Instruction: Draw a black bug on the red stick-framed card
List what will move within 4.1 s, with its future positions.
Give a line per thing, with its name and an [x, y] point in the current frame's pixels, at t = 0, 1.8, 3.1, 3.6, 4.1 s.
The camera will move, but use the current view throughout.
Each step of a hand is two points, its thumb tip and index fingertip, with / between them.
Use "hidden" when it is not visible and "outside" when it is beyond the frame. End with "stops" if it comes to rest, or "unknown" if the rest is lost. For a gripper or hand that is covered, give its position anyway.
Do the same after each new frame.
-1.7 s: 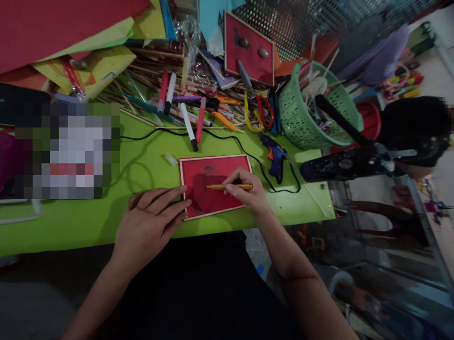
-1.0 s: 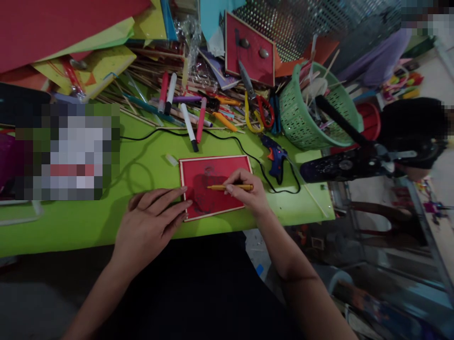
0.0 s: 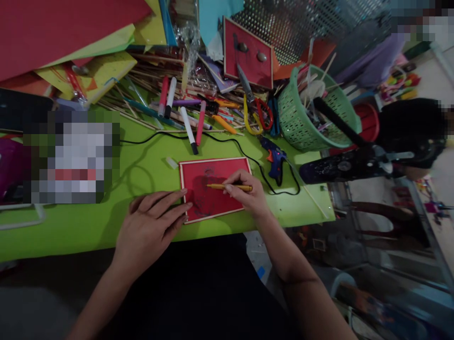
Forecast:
yellow pen: [229, 187] [255, 163] hidden hidden [331, 159]
left hand: [180, 212]/[190, 205] [154, 189]/[160, 178] unknown
right hand: [222, 186]/[226, 187] [252, 157]/[253, 160] unknown

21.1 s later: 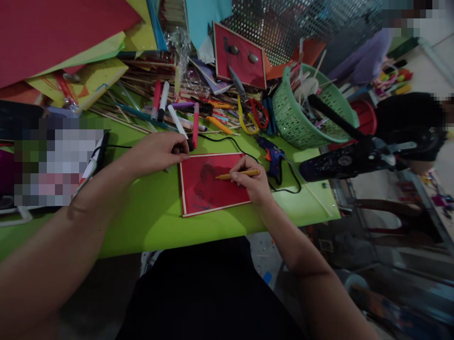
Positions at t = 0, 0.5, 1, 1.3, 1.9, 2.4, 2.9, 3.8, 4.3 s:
yellow pen: [238, 175] [239, 173] [239, 173] [239, 174] [238, 175] [239, 174] [238, 176] [239, 176] [251, 166]
right hand: [228, 173]/[234, 175] [229, 171]/[234, 173] [229, 171]/[235, 173] [230, 171]/[235, 173] [228, 173]/[234, 174] [230, 172]/[235, 174] [230, 175]/[235, 176] [229, 174]/[235, 176] [246, 160]/[245, 161]

